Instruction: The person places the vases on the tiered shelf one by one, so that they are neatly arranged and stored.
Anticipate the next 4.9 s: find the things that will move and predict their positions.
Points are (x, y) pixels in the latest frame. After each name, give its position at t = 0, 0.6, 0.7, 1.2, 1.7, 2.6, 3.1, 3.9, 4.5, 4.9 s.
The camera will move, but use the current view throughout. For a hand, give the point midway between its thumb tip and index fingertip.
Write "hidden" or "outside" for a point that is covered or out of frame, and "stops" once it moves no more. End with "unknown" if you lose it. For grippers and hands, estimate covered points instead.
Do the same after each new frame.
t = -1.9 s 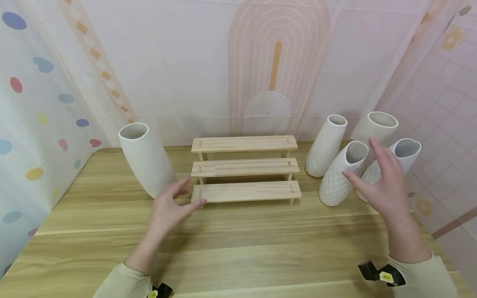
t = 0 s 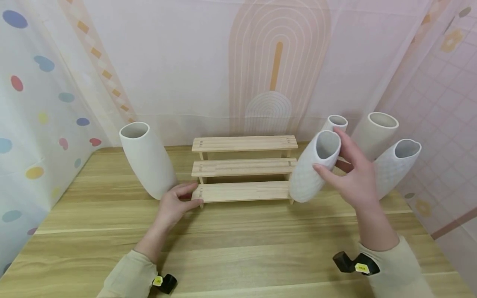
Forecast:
white textured vase with heart-shaped mouth: (314, 166) (261, 169) (253, 170) (225, 169) (213, 168) stops
right hand: (313, 148) (253, 151) (244, 151) (212, 150) (197, 148) (198, 147) (221, 160) (284, 174) (335, 172) (366, 167)

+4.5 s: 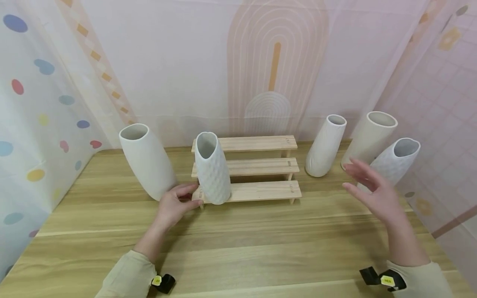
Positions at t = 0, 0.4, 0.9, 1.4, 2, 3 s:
white textured vase with heart-shaped mouth: (390, 166) (390, 166) (390, 166) (390, 166) (387, 170) (364, 174)
right hand: (334, 172) (366, 166) (396, 165) (398, 159) (385, 153) (360, 158)

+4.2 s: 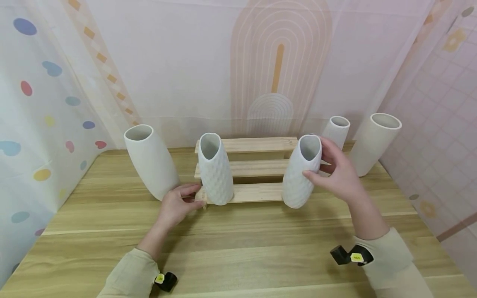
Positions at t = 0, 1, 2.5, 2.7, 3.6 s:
white textured vase with heart-shaped mouth: (301, 171) (284, 166) stops
right hand: (296, 155) (277, 149) (326, 143) (333, 138) (328, 124)

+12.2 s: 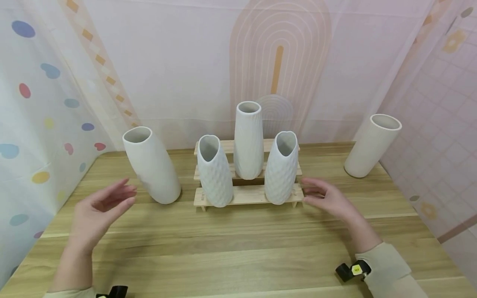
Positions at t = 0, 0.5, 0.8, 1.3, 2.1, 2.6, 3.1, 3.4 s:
tall smooth white oval vase: (152, 166) (152, 166) (152, 166) (152, 165) (152, 165) (146, 154) (143, 126) (156, 117)
left hand: (122, 190) (113, 173) (127, 164) (136, 157) (142, 157) (137, 146) (136, 118) (147, 108)

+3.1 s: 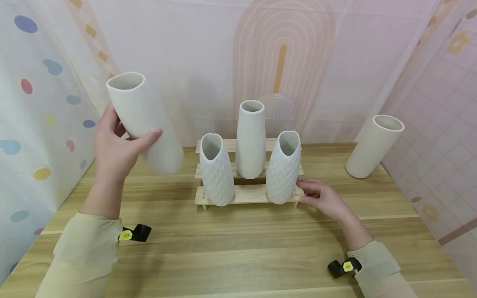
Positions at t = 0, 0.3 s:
tall smooth white oval vase: (145, 123) (158, 114)
left hand: (139, 116) (150, 105)

